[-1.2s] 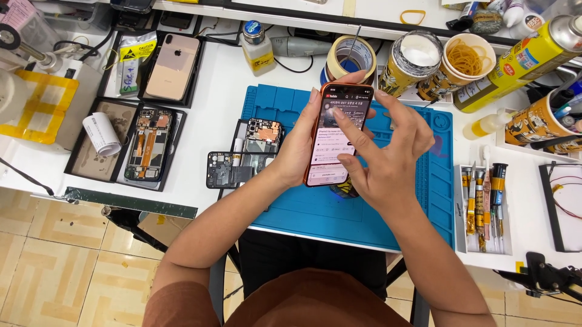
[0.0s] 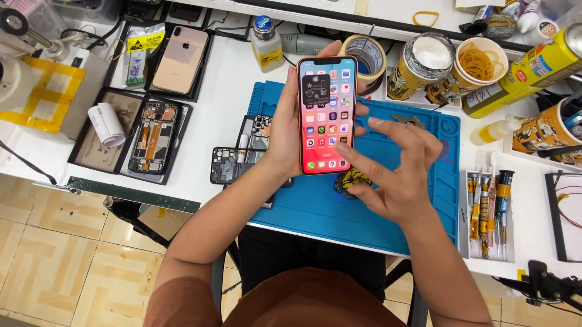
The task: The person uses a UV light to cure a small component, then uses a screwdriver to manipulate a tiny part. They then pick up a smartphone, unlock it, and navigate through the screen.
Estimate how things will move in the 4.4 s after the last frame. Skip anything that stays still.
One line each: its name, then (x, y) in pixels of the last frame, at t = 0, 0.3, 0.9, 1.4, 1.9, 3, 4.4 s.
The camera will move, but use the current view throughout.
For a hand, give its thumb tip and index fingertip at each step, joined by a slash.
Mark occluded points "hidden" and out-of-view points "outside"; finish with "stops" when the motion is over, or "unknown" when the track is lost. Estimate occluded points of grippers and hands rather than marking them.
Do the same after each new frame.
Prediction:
red-orange smartphone: (326, 115) (348, 133) (333, 121) (334, 122) (351, 142) (352, 143) (338, 124)
left hand: (295, 72)/(339, 48) (320, 85)/(366, 71) (299, 74)/(348, 53) (295, 75)/(347, 54) (326, 94)/(371, 111) (330, 96)/(373, 110) (303, 74)/(352, 59)
right hand: (349, 194)/(342, 147) (356, 174)/(360, 120) (343, 204)/(333, 156) (347, 200)/(341, 148) (343, 158)/(345, 113) (345, 152)/(350, 103) (332, 187)/(331, 141)

